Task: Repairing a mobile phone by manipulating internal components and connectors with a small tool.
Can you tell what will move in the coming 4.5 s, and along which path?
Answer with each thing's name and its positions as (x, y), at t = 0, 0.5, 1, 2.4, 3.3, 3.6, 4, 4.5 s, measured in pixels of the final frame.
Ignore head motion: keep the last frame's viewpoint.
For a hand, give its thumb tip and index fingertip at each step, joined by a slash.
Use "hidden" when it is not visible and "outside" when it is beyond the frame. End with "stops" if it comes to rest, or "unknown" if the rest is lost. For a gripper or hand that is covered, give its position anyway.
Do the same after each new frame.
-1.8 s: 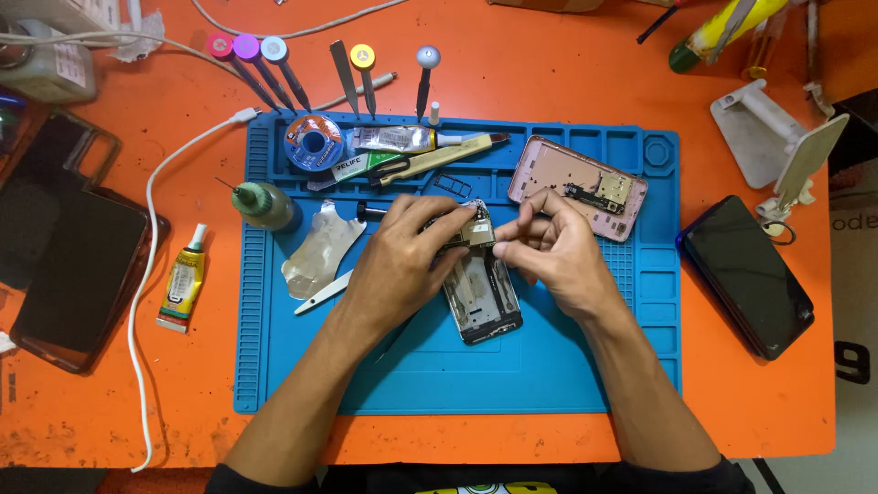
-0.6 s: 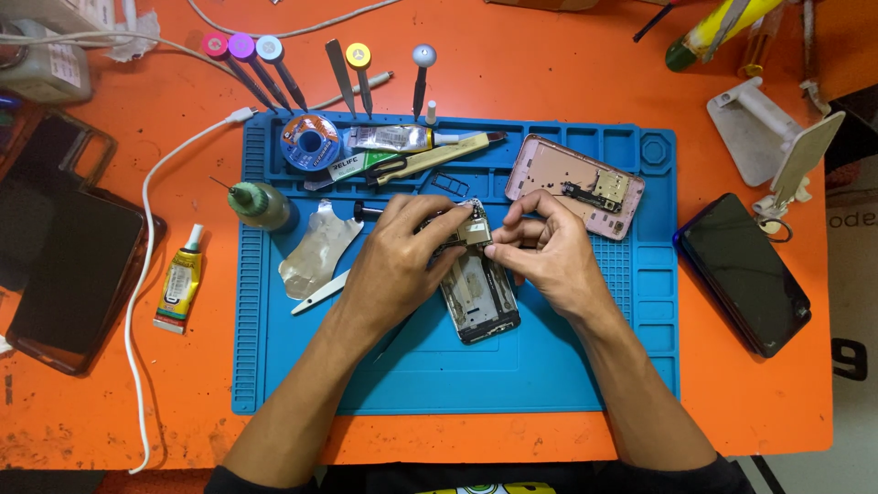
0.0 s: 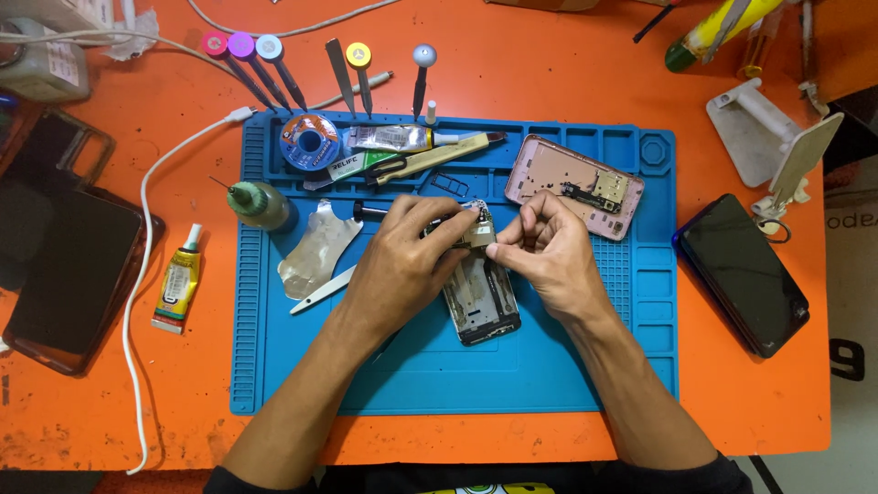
phone motherboard with metal shields: (469, 231) (466, 230) (466, 231) (470, 233) (458, 228) (453, 236) (427, 244) (423, 242)
left hand: (459, 247)/(476, 214) (457, 245)/(472, 212) (456, 246)/(470, 211) (459, 248)/(474, 214) (447, 245)/(456, 197) (447, 252)/(456, 203) (433, 260)/(443, 218) (431, 259)/(441, 219)
right hand: (487, 248)/(522, 227) (483, 253)/(522, 233) (486, 252)/(508, 228) (482, 249)/(529, 236) (477, 257)/(489, 226) (477, 258)/(482, 235) (479, 259)/(479, 250) (469, 264)/(467, 257)

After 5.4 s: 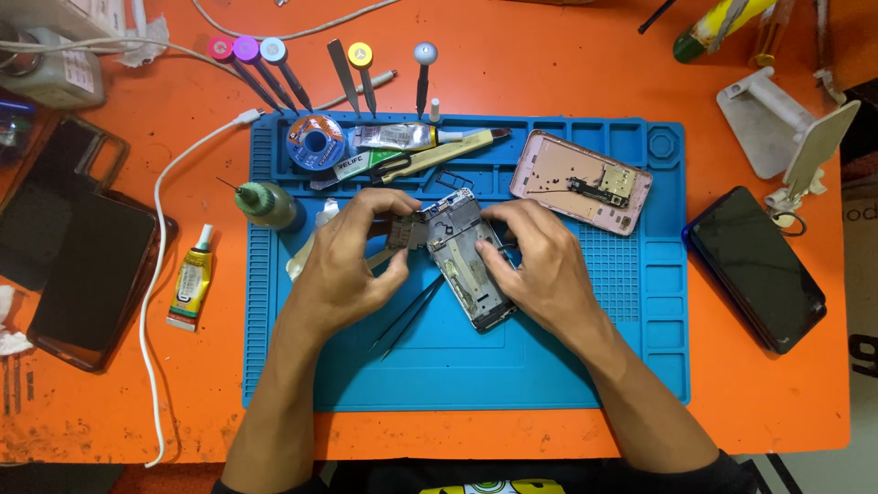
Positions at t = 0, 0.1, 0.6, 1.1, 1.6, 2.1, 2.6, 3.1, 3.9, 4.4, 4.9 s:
opened phone chassis: (469, 262) (469, 262) (480, 271) (481, 275) (482, 277) (481, 275) (482, 275) (483, 276) (485, 284) (479, 283) (477, 284)
phone motherboard with metal shields: (405, 232) (402, 232) (407, 235) (412, 240) (414, 242) (420, 245) hidden hidden hidden hidden hidden
left hand: (403, 251)/(412, 207) (394, 252)/(407, 208) (407, 250)/(415, 203) (418, 247)/(426, 211) (413, 243)/(420, 225) (412, 230)/(411, 212) (460, 245)/(462, 244) (467, 242)/(466, 246) (453, 216)/(448, 233) (453, 222)/(452, 228) (453, 223)/(453, 230)
right hand: (483, 239)/(481, 212) (484, 242)/(480, 211) (511, 253)/(503, 214) (470, 241)/(469, 233) (471, 240)/(473, 239) (480, 230)/(481, 221) (474, 243)/(491, 210) (476, 238)/(487, 211) (472, 255)/(468, 206) (470, 250)/(469, 216) (470, 248)/(471, 219)

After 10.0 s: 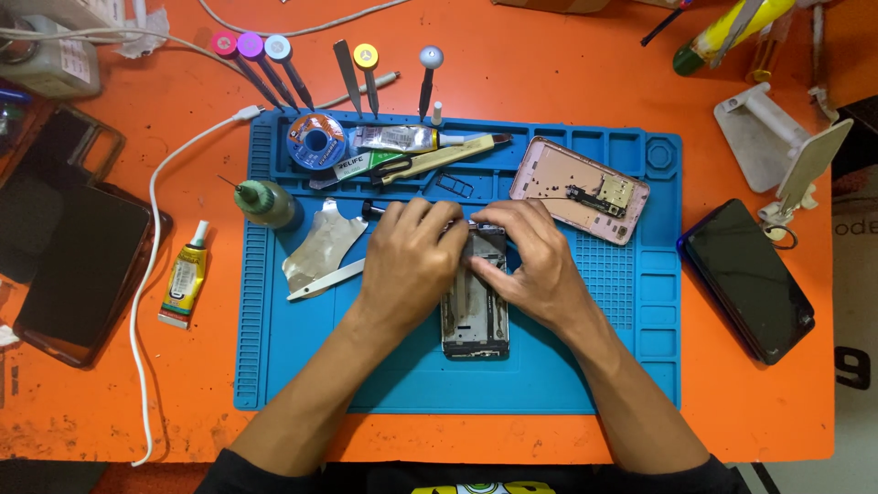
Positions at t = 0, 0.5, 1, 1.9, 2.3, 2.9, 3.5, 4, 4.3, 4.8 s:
phone motherboard with metal shields: hidden hidden hidden hidden (415, 252) (422, 251) (456, 243) (484, 247) stops
left hand: (461, 223)/(459, 233) (450, 229)/(459, 232) (444, 225)/(456, 224) (452, 259)/(454, 220) (406, 259)/(390, 221) (427, 271)/(429, 250) (449, 259)/(479, 211) (462, 261)/(481, 227) (459, 261)/(470, 234) (462, 246)/(473, 227)
right hand: (468, 256)/(473, 218) (465, 254)/(473, 215) (467, 253)/(473, 215) (487, 252)/(490, 199) (495, 247)/(483, 215) (497, 260)/(478, 219) (498, 275)/(481, 219) (493, 277)/(475, 222) (497, 280)/(474, 221) (503, 243)/(490, 203)

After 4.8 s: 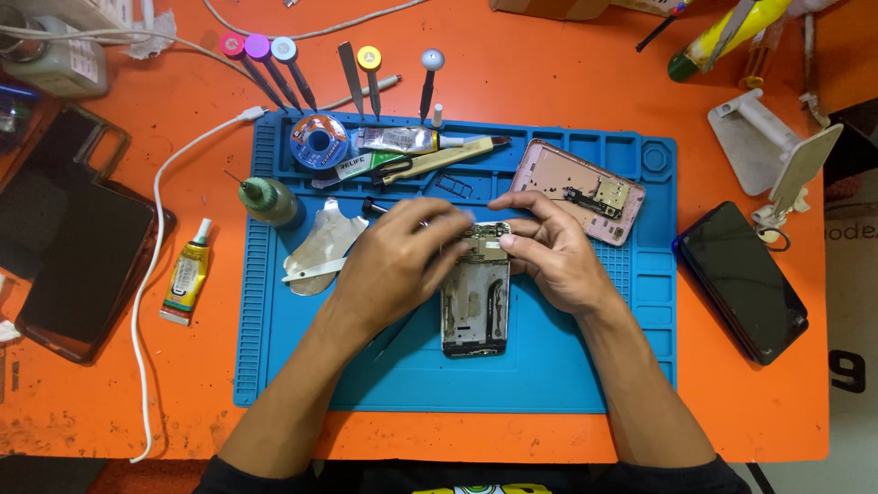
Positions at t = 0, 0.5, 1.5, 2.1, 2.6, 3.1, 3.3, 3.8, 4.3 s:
opened phone chassis: (476, 290) (476, 290) (474, 293) (473, 293) (483, 302) (486, 301) (487, 299) (496, 281) (537, 311)
phone motherboard with metal shields: (480, 246) (477, 247) (476, 250) (474, 251) (477, 255) (481, 254) (479, 251) (482, 234) (496, 275)
left hand: (462, 243)/(472, 224) (457, 242)/(458, 231) (455, 242)/(466, 235) (458, 245)/(474, 233) (462, 231)/(471, 244) (466, 250)/(476, 239) (466, 246)/(473, 237) (462, 229)/(467, 222) (545, 214)/(537, 214)
right hand: (502, 240)/(489, 202) (501, 239)/(487, 220) (492, 243)/(481, 235) (485, 241)/(473, 234) (482, 244)/(470, 237) (487, 241)/(476, 231) (492, 241)/(478, 233) (493, 244)/(485, 232) (521, 270)/(507, 248)

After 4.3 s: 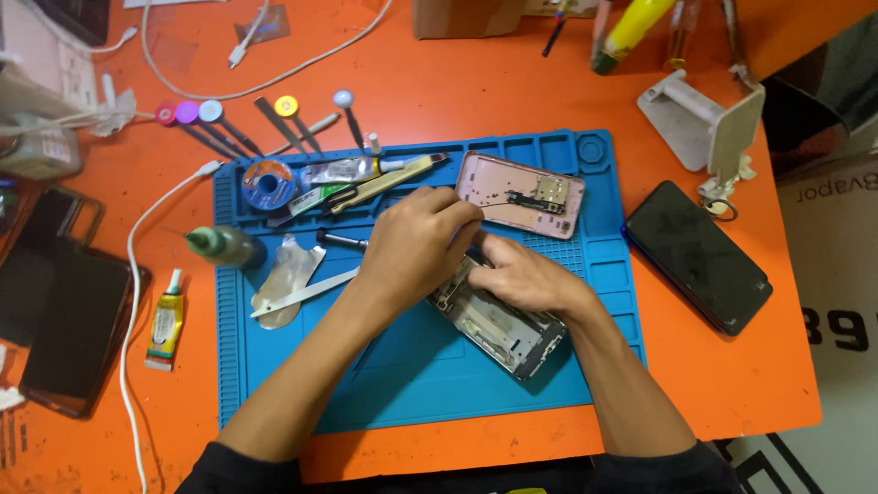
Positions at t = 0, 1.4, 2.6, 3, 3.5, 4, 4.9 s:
opened phone chassis: (497, 313) (494, 306) (475, 300) (461, 301) (457, 302) (448, 300) (454, 306)
phone motherboard with metal shields: (453, 284) (450, 278) (437, 268) (427, 273) (428, 269) (424, 266) (428, 272)
black motherboard cover with metal plate: (540, 193) (443, 232) (390, 271) (415, 263) (421, 260) (417, 258) (423, 263)
left hand: (476, 221)/(470, 222) (409, 238)/(414, 221) (390, 276)/(391, 217) (404, 285)/(401, 242) (407, 270)/(404, 255) (403, 265)/(391, 252) (424, 288)/(410, 237)
right hand: (473, 276)/(462, 257) (472, 283)/(445, 261) (450, 274)/(418, 242) (437, 273)/(407, 241) (437, 269)/(409, 231) (433, 271)/(409, 230) (433, 250)/(419, 250)

